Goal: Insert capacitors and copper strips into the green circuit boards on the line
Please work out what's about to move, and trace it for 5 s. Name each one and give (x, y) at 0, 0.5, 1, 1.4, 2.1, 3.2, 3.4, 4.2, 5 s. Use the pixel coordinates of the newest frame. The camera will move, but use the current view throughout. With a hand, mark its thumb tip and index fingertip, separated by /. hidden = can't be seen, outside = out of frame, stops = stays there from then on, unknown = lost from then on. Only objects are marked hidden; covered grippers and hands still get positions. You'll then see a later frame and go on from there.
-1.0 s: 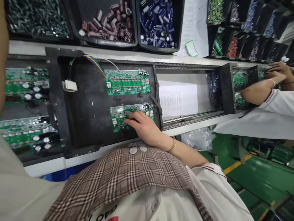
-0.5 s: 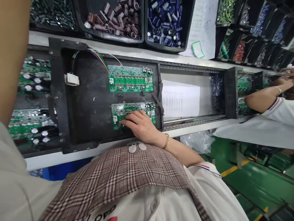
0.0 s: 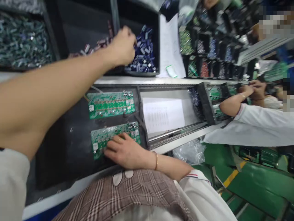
handful of blue capacitors: hidden hidden (146, 33) (108, 115) (120, 126) (120, 131) (118, 131) (121, 135) (120, 134)
blue capacitor: hidden hidden (148, 82) (132, 101) stops
right hand: (108, 154)/(108, 152) (154, 60)/(151, 60) (150, 82)/(143, 80) (130, 101)/(129, 100) (128, 102)/(130, 102) (131, 110)/(126, 111) (129, 111)/(123, 110) (132, 102)/(134, 103) (130, 124)/(126, 120)

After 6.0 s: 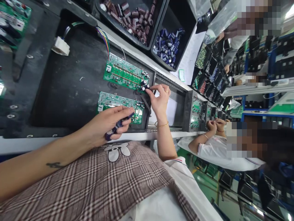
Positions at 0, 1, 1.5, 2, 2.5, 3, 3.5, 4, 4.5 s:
handful of blue capacitors: (118, 126) (119, 120) (122, 136) (124, 139) (124, 140) (122, 139) (125, 142) (125, 138) hidden
blue capacitor: hidden hidden hidden hidden hidden hidden hidden (133, 133) (143, 117)
left hand: (133, 111)/(128, 115) (131, 109)/(134, 108) (137, 124)/(140, 121) (136, 130)/(138, 135) (136, 129)/(136, 133) (135, 126)/(135, 136) (137, 134)/(139, 136) (135, 130)/(132, 137) (138, 140)/(143, 140)
right hand: (147, 88)/(149, 90) (147, 89)/(147, 92) (139, 116)/(135, 113) (137, 113)/(139, 112) (138, 113)/(139, 113) (136, 117)/(135, 113) (139, 122)/(136, 120) (138, 132)/(135, 124) (147, 119)/(141, 116)

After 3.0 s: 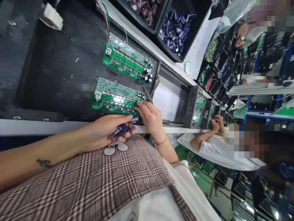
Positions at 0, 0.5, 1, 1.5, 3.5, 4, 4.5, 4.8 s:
handful of brown capacitors: hidden hidden hidden hidden hidden (104, 103) (108, 116) (107, 104)
blue capacitor: hidden hidden (132, 125) (144, 110) (144, 113) (143, 112) hidden hidden
left hand: (134, 118)/(134, 128) (136, 126)/(138, 128) (134, 121)/(130, 129) (136, 133)/(142, 133) unknown
right hand: (137, 109)/(135, 104) (139, 114)/(136, 112) (138, 124)/(135, 115) (148, 112)/(141, 109) (143, 118)/(142, 116) (144, 117)/(141, 117) (137, 118)/(120, 109) (140, 78)/(133, 75)

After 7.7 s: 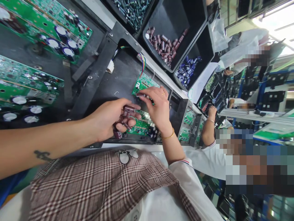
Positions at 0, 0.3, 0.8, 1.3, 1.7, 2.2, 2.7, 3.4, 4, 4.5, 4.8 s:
black tray with two circuit boards: (41, 61) (41, 61) (41, 61) (41, 61) (41, 61) (41, 61) (41, 61) (41, 61) (41, 61) outside outside
handful of brown capacitors: (125, 119) (124, 120) (122, 119) (128, 167) (127, 165) (121, 166) (123, 162) (113, 164) (117, 172) hidden hidden
brown capacitor: hidden hidden hidden hidden hidden hidden hidden (129, 143) (125, 132) hidden hidden
left hand: (135, 107)/(139, 108) (133, 109)/(136, 111) (133, 102)/(133, 110) (141, 154)/(144, 157) (139, 148)/(141, 149) (131, 148)/(137, 149) (135, 153)/(139, 154) (125, 148)/(130, 150) (129, 164)/(127, 174) (104, 125)/(92, 113) (94, 102)/(77, 90)
right hand: (140, 97)/(137, 95) (140, 92)/(136, 91) (139, 97)/(133, 92) (147, 135)/(143, 133) (147, 137)/(140, 134) (139, 137)/(135, 134) (139, 136)/(135, 134) (129, 148)/(126, 141) (126, 133)/(122, 131) (124, 140)/(120, 134) (165, 123)/(170, 113)

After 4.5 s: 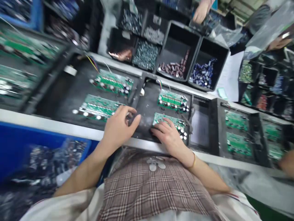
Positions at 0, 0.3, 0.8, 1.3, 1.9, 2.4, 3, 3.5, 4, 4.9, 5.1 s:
black tray with two circuit boards: (163, 112) (163, 112) (166, 110) (99, 94) (115, 100) stops
black tray with two circuit boards: (94, 95) (96, 99) (87, 97) outside outside outside hidden hidden hidden hidden hidden
black tray with two circuit boards: (237, 133) (237, 133) (237, 133) (237, 133) (236, 134) (211, 129) (166, 116) (165, 111) stops
handful of brown capacitors: hidden hidden hidden hidden hidden hidden hidden (178, 59) (178, 58) (171, 122) (169, 122)
brown capacitor: hidden hidden hidden hidden hidden hidden hidden (189, 58) (192, 99) (183, 107) (185, 108)
left hand: (141, 117)/(136, 114) (136, 110)/(130, 106) (127, 102)/(125, 98) (42, 73)/(33, 70) (146, 61)/(149, 61) (181, 77)/(179, 68) (182, 56)/(182, 57) (186, 49)/(185, 56) (184, 53)/(181, 57) (178, 112)/(178, 116) (176, 112)/(177, 113)
right hand: (155, 133)/(152, 130) (190, 122)/(196, 114) (198, 123)/(201, 112) (124, 113)/(135, 94) (207, 127)/(217, 121) (185, 133)/(187, 120) (161, 118)/(159, 104) (187, 61)/(187, 59) (191, 98)/(188, 96) (186, 107)/(180, 107) (182, 110)/(177, 105)

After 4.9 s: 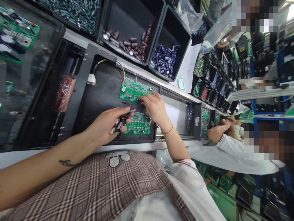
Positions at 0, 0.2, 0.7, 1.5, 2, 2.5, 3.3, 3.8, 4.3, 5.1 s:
handful of brown capacitors: (121, 122) (119, 121) (118, 122) (111, 120) (109, 119) (108, 119) (117, 160) (115, 162) (110, 167) (103, 171)
brown capacitor: hidden (132, 108) (134, 97) hidden hidden hidden (134, 99) stops
brown capacitor: hidden hidden hidden (119, 105) (125, 95) stops
left hand: (131, 108)/(131, 112) (130, 108)/(131, 109) (123, 110)/(129, 111) (116, 101)/(120, 108) (116, 107)/(120, 107) (112, 106)/(120, 103) (129, 153)/(136, 148) (127, 144)/(128, 155) (125, 154)/(130, 151) (120, 156)/(123, 158)
right hand: (144, 100)/(139, 100) (137, 104)/(132, 98) (135, 98)/(132, 97) (122, 104)/(119, 98) (125, 96)/(123, 93) (124, 96)/(119, 94) (141, 133)/(137, 130) (133, 146)/(126, 139) (129, 133)/(127, 130) (118, 133)/(118, 130)

